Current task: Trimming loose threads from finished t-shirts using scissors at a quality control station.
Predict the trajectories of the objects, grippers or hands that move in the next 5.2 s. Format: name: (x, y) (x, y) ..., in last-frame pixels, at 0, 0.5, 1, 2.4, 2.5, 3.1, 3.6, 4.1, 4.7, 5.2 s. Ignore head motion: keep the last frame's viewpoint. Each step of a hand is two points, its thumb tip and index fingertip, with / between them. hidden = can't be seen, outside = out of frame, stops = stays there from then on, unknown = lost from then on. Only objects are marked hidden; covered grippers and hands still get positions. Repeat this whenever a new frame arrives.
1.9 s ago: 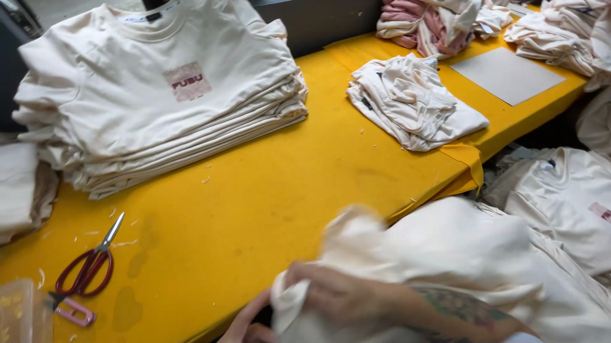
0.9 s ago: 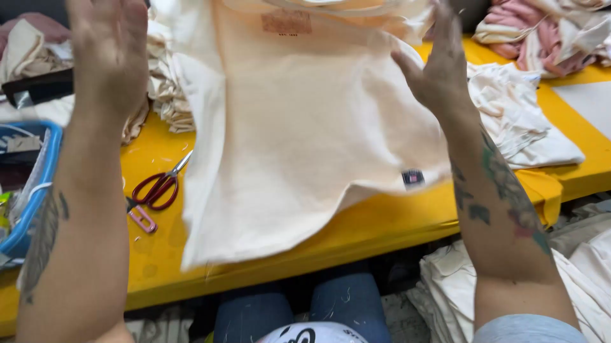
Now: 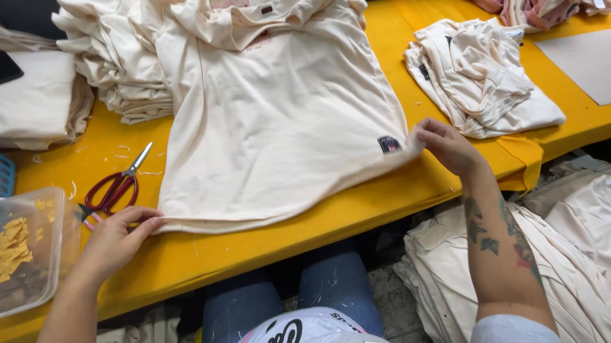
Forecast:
left hand: (158, 221)/(162, 220) (158, 209)/(154, 204) (181, 224)/(181, 220) (199, 260)/(197, 233) (195, 256)/(188, 228) (171, 235)/(176, 219) (164, 221)/(180, 221) (117, 205)/(166, 207) (84, 206)/(122, 213) (81, 214)/(116, 228)
right hand: (418, 133)/(417, 135) (420, 163)/(421, 163) (404, 177)/(410, 170) (434, 143)/(435, 138) (449, 131)/(452, 121) (438, 128)/(439, 123) (441, 127)/(441, 123) (443, 129)/(442, 119) (459, 126)/(452, 128) (408, 153)/(400, 134)

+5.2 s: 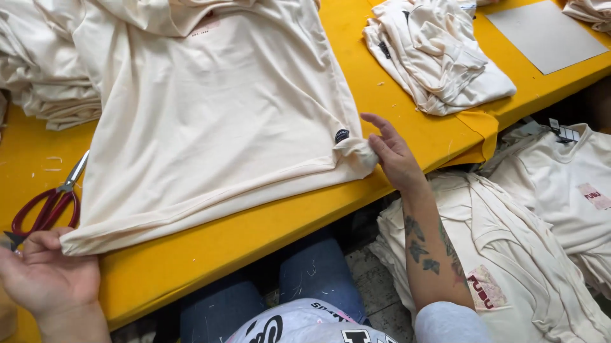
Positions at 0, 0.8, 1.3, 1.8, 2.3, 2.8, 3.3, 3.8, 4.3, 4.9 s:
cream t-shirt: (220, 110) (219, 105) (224, 109) (223, 123) (222, 124) (220, 132) (216, 141) (232, 136) stops
pink thread snips: (15, 242) (15, 242) (15, 242) (15, 242) (15, 242) (15, 242) (15, 242) (15, 242) (43, 239) (254, 197)
left hand: outside/(50, 252) outside/(46, 256) outside/(33, 263) outside/(49, 281) outside/(58, 280) outside/(43, 312) outside/(41, 330) (148, 286)/(155, 273) (49, 249)/(41, 257) (254, 206)/(254, 182)
right hand: (371, 136)/(362, 117) (387, 135)/(364, 136) (381, 165)/(382, 161) (389, 197)/(387, 176) (395, 199)/(394, 194) (369, 208)/(364, 203) (378, 167)/(380, 166) (348, 195)/(346, 186) (352, 188)/(351, 189) (352, 185)/(352, 185)

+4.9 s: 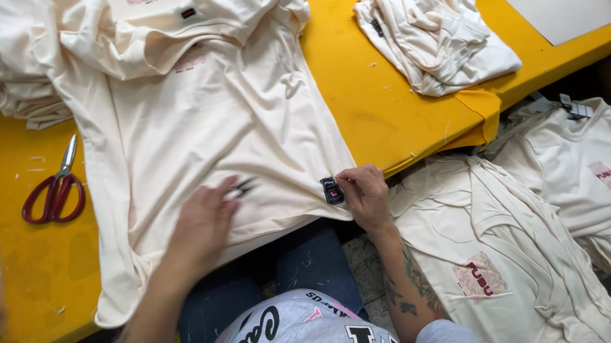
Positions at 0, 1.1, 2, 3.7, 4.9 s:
cream t-shirt: (210, 133) (213, 137) (210, 137) (192, 154) (220, 128)
pink thread snips: (234, 192) (182, 200) (295, 196) (77, 241) (77, 241)
left hand: (234, 202)/(234, 177) (184, 214)/(181, 188) (285, 200)/(299, 191) outside outside
right hand: (338, 177)/(338, 177) (359, 174)/(350, 171) (327, 185)/(326, 186) unknown

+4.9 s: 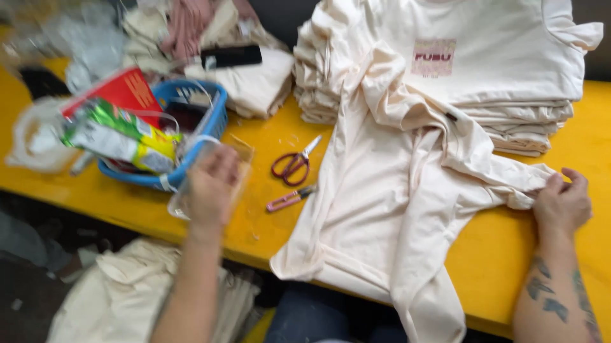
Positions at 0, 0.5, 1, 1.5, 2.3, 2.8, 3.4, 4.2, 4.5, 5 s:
cream t-shirt: (401, 181) (402, 178) (404, 183) (396, 186) (379, 195) (380, 188) (380, 196) (362, 192) (367, 189) (376, 180)
red-handled scissors: (296, 162) (296, 162) (296, 162) (296, 162) (296, 162) (296, 162) (296, 162) (300, 163) (301, 161) (364, 202)
right hand: (558, 174)/(564, 171) (549, 162)/(560, 149) (541, 163)/(551, 151) (583, 166)/(568, 155) (429, 204)/(454, 171) (466, 182)/(458, 189) (488, 211)/(468, 204) (419, 204)/(430, 184) (417, 206)/(425, 193) (412, 207)/(420, 194)

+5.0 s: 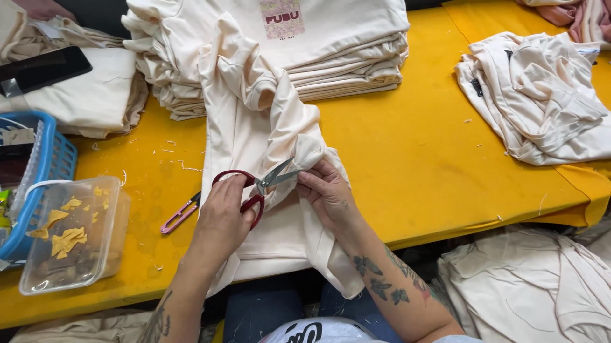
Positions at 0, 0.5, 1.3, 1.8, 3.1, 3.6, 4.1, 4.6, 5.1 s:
cream t-shirt: (267, 157) (265, 157) (266, 155) (267, 156) (265, 158) (265, 167) (269, 165) stops
red-handled scissors: (256, 186) (260, 186) (251, 188) (256, 185) (257, 191) (163, 173) (156, 184) stops
left hand: (247, 207)/(247, 181) (254, 204)/(253, 178) (241, 207)/(240, 179) (245, 204)/(244, 177) (246, 209)/(246, 181) (166, 190)/(143, 179) (262, 182)/(277, 187) (221, 172)/(271, 189) (207, 169)/(243, 154)
right hand: (299, 174)/(303, 159) (298, 175)/(300, 159) (298, 174)/(299, 159) (297, 177)/(298, 162) (296, 178)/(303, 159) (329, 160)/(324, 152) (358, 163)/(325, 156) (348, 159)/(325, 163) (365, 143)/(351, 141)

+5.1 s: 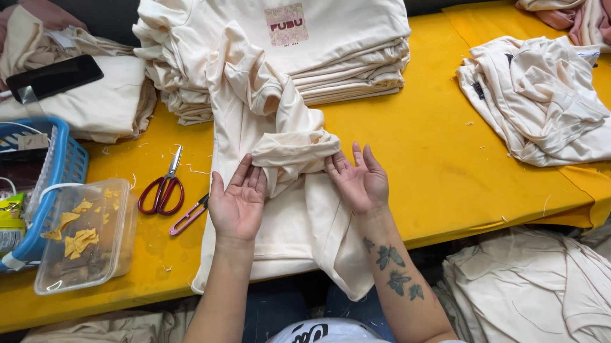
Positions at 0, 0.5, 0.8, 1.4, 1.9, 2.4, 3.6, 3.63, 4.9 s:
cream t-shirt: (277, 171) (279, 172) (301, 160) (308, 169) (301, 189) (325, 185) (325, 195) (326, 195) (325, 190)
left hand: (215, 171)/(249, 156) (214, 176)/(251, 162) (231, 166)/(284, 156) (203, 143)/(203, 135) (193, 139)/(184, 126) (292, 163)/(290, 167) (223, 175)/(252, 178) (222, 175)/(251, 176) (284, 175)/(285, 166)
right hand: (369, 145)/(355, 144) (348, 150)/(340, 140) (469, 120)/(457, 115) (247, 76)/(252, 37) (266, 176)/(277, 173) (285, 203)/(287, 198) (354, 135)/(342, 130) (352, 136)/(341, 135) (302, 162)/(302, 145)

